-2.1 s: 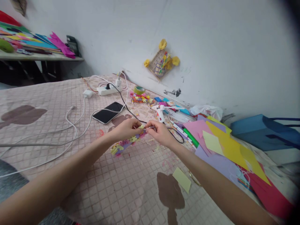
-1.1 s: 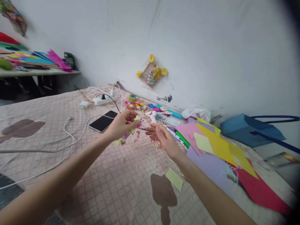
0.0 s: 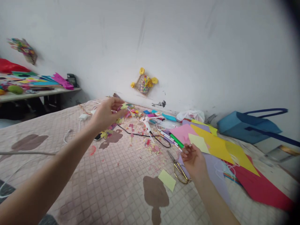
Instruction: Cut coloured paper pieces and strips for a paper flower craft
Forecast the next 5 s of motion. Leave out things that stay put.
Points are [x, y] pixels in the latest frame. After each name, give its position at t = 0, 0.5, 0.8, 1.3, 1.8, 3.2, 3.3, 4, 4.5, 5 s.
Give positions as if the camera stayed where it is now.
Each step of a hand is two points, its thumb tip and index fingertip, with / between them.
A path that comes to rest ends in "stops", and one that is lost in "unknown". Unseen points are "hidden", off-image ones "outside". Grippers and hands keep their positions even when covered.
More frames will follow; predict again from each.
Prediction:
multicoloured paper flower sprig: [114, 124] [122, 128] [124, 127] stops
left hand: [127, 113]/[124, 105] [131, 121]/[129, 118] [131, 120]/[129, 117] [162, 153]/[162, 153] [154, 153]/[151, 159] [154, 147]/[149, 156] [156, 150]/[152, 157] [155, 153]/[150, 158] [161, 161]/[160, 157] [159, 158]/[157, 161]
right hand: [191, 145]/[191, 147] [182, 148]/[182, 150] [177, 149]/[177, 152] [165, 154]/[164, 158] [169, 152]/[168, 150] [163, 156]/[158, 156] [164, 155]/[159, 155] [167, 153]/[162, 156] [164, 155]/[160, 158] [161, 156]/[158, 159]

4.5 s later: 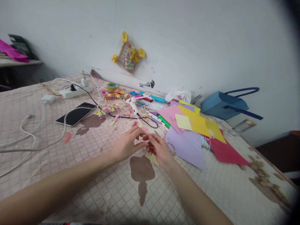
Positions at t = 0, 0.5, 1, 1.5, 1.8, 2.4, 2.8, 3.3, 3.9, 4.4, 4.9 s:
small pale yellow paper piece: [152, 158] [152, 158] [152, 158] [158, 131] [161, 127] [168, 119] stops
gold-handled scissors: [170, 147] [170, 147] [170, 147] [170, 147] [170, 147] [164, 144] [190, 130] [187, 132] [182, 132] [172, 141] [172, 141]
large lavender paper sheet: [187, 146] [187, 146] [187, 146] [187, 146] [187, 146] [187, 146] [187, 146] [187, 145] [174, 146] stops
left hand: [146, 142]/[146, 138] [144, 139]/[143, 142] [138, 130]/[130, 133] [136, 131]/[138, 129] [144, 145]/[139, 149] [146, 145]/[148, 146] [163, 144]/[162, 144] [169, 139]/[167, 137] [157, 131]/[155, 130] [152, 137]/[150, 140] [148, 136]/[146, 140]
right hand: [150, 136]/[146, 139] [147, 137]/[143, 141] [155, 146]/[157, 145] [158, 130]/[161, 130] [167, 124]/[169, 125] [168, 148]/[166, 142] [187, 129]/[188, 129] [181, 134]/[184, 132] [178, 137]/[179, 133] [184, 135]/[179, 131] [181, 128]/[179, 126]

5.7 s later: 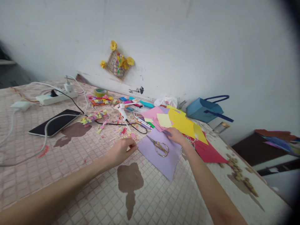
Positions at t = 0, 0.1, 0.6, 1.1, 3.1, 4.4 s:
small lavender paper rectangle: hidden hidden [163, 129] [137, 141] [155, 137] [154, 143]
medium lavender paper sheet: hidden hidden hidden hidden [179, 126] [127, 144]
large bright yellow paper sheet: [183, 123] [183, 123] [182, 124] [182, 124] [196, 127] [195, 135]
left hand: [137, 147]/[135, 151] [137, 147]/[135, 151] [140, 147]/[140, 149] [134, 139]/[137, 138] [148, 137]/[150, 129] [121, 141]/[123, 139]
right hand: [168, 135]/[165, 131] [168, 135]/[165, 132] [169, 130]/[166, 132] [149, 142]/[147, 139] [173, 122]/[178, 118] [156, 140]/[157, 142]

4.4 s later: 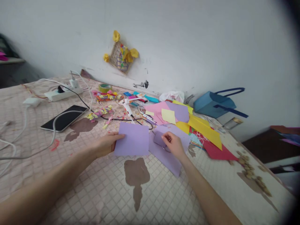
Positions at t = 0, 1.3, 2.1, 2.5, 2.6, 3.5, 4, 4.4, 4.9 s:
gold-handled scissors: [166, 148] [166, 147] [161, 142] [169, 133] [169, 134] [164, 139] [166, 138] [165, 139] [155, 150]
medium lavender paper sheet: [133, 139] [134, 143] [136, 144] [138, 145] [139, 145] [143, 138] [142, 134] [141, 139] [134, 117]
left hand: [127, 137]/[129, 135] [127, 135]/[127, 137] [128, 136]/[128, 138] [130, 138]/[131, 139] [130, 138]/[131, 139] [131, 147]/[136, 138] [131, 138]/[132, 133] [132, 138]/[135, 134] [125, 117]/[127, 114]
right hand: [163, 136]/[163, 138] [164, 143]/[167, 139] [162, 144]/[165, 144] [166, 139]/[166, 138] [162, 139]/[162, 140] [157, 141]/[160, 145] [160, 138]/[160, 143] [157, 140]/[158, 143] [151, 149]/[148, 153]

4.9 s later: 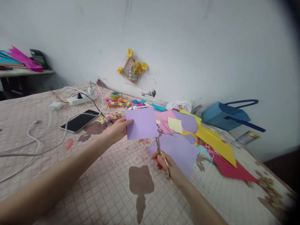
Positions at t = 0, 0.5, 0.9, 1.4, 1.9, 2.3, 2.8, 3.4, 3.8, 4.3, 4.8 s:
gold-handled scissors: [161, 157] [153, 161] [151, 162] [152, 160] [151, 160] [151, 160] [151, 160] [153, 158] stops
medium lavender paper sheet: [142, 123] [136, 122] [141, 127] [142, 129] [141, 129] [141, 129] [142, 130] [146, 135] [146, 135] [148, 139] [148, 139]
left hand: [133, 122]/[136, 119] [126, 121]/[128, 118] [131, 127]/[132, 123] [131, 128]/[133, 125] [132, 128]/[134, 125] [131, 129]/[133, 126] [131, 129]/[134, 127] [135, 134]/[138, 132] [135, 133]/[138, 132] [139, 137]/[142, 135] [139, 136]/[143, 134]
right hand: [158, 156]/[154, 160] [149, 162]/[149, 168] [146, 162]/[145, 169] [146, 162]/[149, 170] [147, 160]/[148, 169] [147, 159]/[148, 170] [147, 159]/[148, 170] [150, 156]/[149, 168] [149, 158]/[150, 169] [152, 155]/[149, 167] [152, 154]/[151, 167]

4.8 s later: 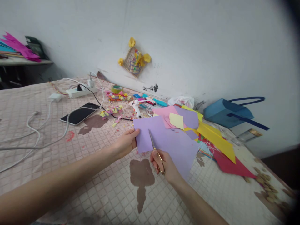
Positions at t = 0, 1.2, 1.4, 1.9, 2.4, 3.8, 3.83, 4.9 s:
gold-handled scissors: [155, 151] [156, 153] [156, 152] [159, 150] [159, 151] [160, 152] [160, 152] [173, 144]
medium lavender paper sheet: [150, 134] [148, 133] [150, 137] [154, 141] [154, 141] [150, 147] [149, 147] [135, 150]
left hand: [141, 131]/[145, 129] [138, 130]/[142, 129] [141, 133]/[144, 134] [147, 138]/[149, 141] [147, 138]/[149, 142] [149, 142]/[149, 149] [149, 143]/[149, 149] [131, 157]/[133, 136]
right hand: [154, 149]/[152, 162] [156, 150]/[152, 164] [156, 148]/[152, 162] [157, 148]/[157, 162] [158, 148]/[157, 162] [157, 148]/[157, 161] [157, 147]/[158, 161] [149, 160]/[143, 158]

